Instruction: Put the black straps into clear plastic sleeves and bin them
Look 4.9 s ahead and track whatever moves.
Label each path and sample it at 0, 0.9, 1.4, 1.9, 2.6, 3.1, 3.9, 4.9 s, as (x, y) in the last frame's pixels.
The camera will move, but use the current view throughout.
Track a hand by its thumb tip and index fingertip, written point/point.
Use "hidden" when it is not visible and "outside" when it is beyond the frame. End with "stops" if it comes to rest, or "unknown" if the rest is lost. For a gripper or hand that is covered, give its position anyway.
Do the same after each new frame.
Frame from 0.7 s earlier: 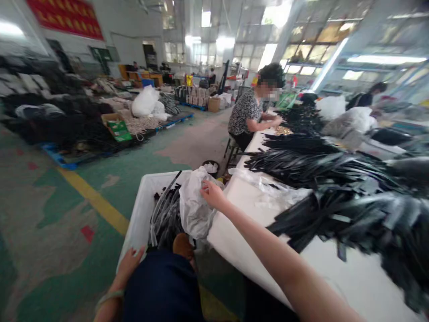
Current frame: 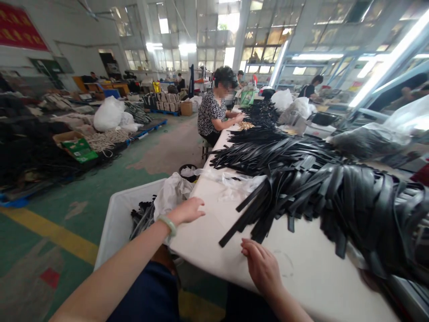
clear plastic sleeve: (218, 178) (225, 165) (230, 155) (161, 228) (195, 263) (159, 280) (167, 294) (188, 296)
black strap: hidden (300, 236) (300, 236) (297, 239) (271, 241) (271, 242) (268, 251) (268, 246)
right hand: (247, 252)/(243, 250) (249, 254)/(252, 261) (250, 254)/(252, 260) (248, 258)/(253, 265) (205, 264)/(206, 273) (210, 279)/(206, 276) (204, 289)/(211, 294) (228, 291)/(242, 305)

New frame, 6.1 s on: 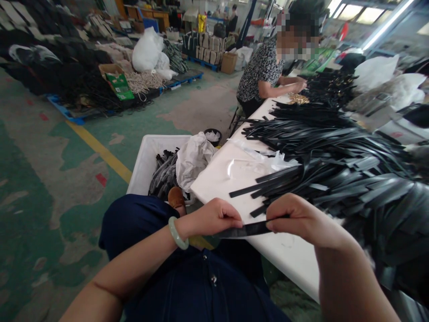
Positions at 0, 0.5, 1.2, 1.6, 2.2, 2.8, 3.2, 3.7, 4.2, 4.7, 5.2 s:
clear plastic sleeve: (229, 233) (234, 227) (243, 217) (212, 215) (222, 228) (222, 224) (167, 202) (155, 202) (154, 200) (170, 205) (221, 210)
black strap: (258, 228) (252, 228) (285, 262) (289, 255) (275, 260) (253, 232) (245, 227) (252, 226) (228, 208) (226, 204) (228, 209)
left hand: (244, 226)/(242, 231) (236, 222)/(242, 228) (242, 218)/(244, 224) (206, 214)/(205, 217) (224, 227)/(223, 235) (218, 223)/(218, 233) (215, 222)/(218, 232) (219, 221)/(219, 228) (217, 210)/(218, 217) (207, 203)/(209, 209) (226, 203)/(228, 207)
right hand: (269, 223)/(287, 235) (259, 227)/(269, 238) (243, 224)/(250, 226) (261, 215)/(277, 227) (237, 228)/(237, 226) (242, 236)/(243, 235) (239, 228)/(244, 236) (237, 223)/(243, 230) (228, 211)/(234, 216) (238, 208)/(242, 213) (238, 203)/(242, 200)

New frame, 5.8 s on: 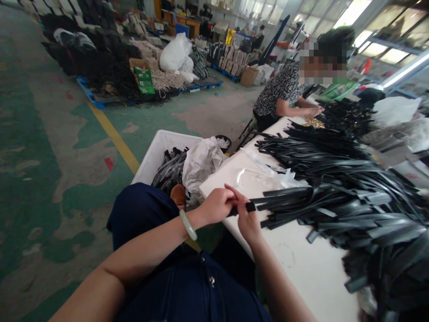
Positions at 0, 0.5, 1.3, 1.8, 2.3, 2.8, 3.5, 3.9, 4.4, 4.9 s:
clear plastic sleeve: (232, 211) (276, 201) (218, 216) (147, 183) (171, 159) (171, 159) hidden hidden hidden hidden
black strap: (240, 209) (263, 200) (218, 216) (133, 183) (171, 159) (171, 159) hidden hidden hidden hidden
clear plastic sleeve: hidden hidden hidden hidden hidden (213, 239) (223, 227) (224, 232) (217, 215) (214, 223)
black strap: hidden hidden hidden hidden hidden hidden hidden hidden (316, 216) (244, 215)
left hand: (236, 203)/(234, 210) (203, 194)/(197, 198) (200, 203)/(201, 200) unknown

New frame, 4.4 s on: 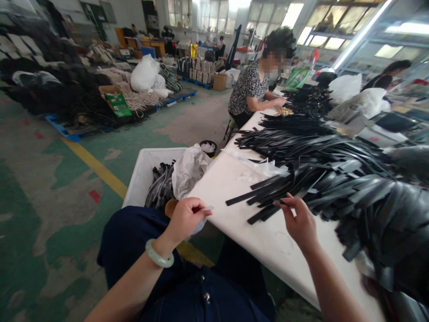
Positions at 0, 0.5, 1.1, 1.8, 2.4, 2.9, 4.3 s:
clear plastic sleeve: (200, 224) (200, 232) (201, 229) (212, 224) (216, 230) (197, 238) (220, 229)
black strap: (295, 199) (226, 217) (222, 216) (222, 222) (229, 228) (235, 229) (229, 229)
left hand: (212, 209)/(206, 218) (213, 218)/(208, 232) (212, 220)/(209, 230) (220, 223)/(216, 230) (220, 227)/(218, 237) (227, 229)/(225, 238) (229, 228)/(228, 227)
right hand: (281, 208)/(278, 206) (233, 219)/(233, 222) (228, 218)/(230, 222) (227, 224)/(230, 225) (237, 228)/(241, 232) (239, 229)/(245, 232) (239, 225)/(248, 232)

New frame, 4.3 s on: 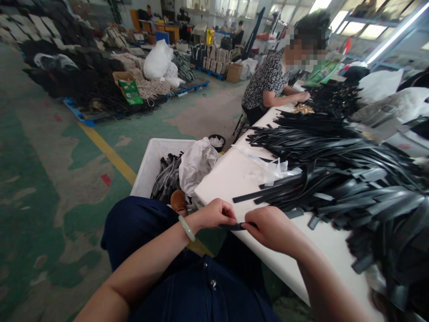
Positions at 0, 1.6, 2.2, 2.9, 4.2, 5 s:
clear plastic sleeve: (227, 225) (232, 218) (263, 212) (238, 238) (189, 211) (163, 174)
black strap: (236, 226) (253, 215) (273, 214) (238, 238) (184, 211) (163, 174)
left hand: (236, 226)/(234, 224) (237, 207)/(235, 212) (208, 212)/(203, 215) (202, 204)/(197, 207) (136, 205)/(133, 210) (134, 194)/(132, 196)
right hand: (246, 224)/(255, 232) (238, 207)/(231, 191) unknown

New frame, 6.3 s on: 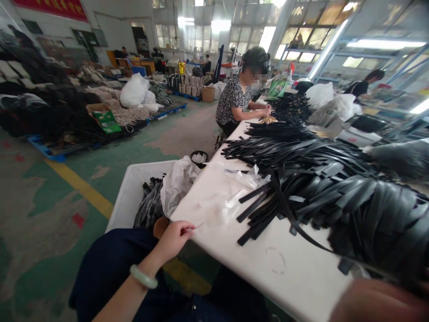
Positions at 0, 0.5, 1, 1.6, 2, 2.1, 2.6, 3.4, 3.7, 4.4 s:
clear plastic sleeve: (211, 217) (187, 235) (147, 211) (156, 274) (158, 275) (158, 273) (139, 262) (161, 243) (165, 242) (178, 243)
black strap: hidden (274, 219) (297, 208) (207, 238) (213, 237) (213, 238) (220, 217) (236, 218) (240, 214) (241, 216)
left hand: (194, 231)/(197, 230) (162, 236)/(160, 244) (104, 230)/(101, 231) (149, 261)/(155, 240) (151, 246)/(153, 224) (152, 241)/(153, 223) (155, 231)/(149, 228) (162, 242)/(164, 234) (167, 243)/(172, 231) (175, 242)/(182, 234)

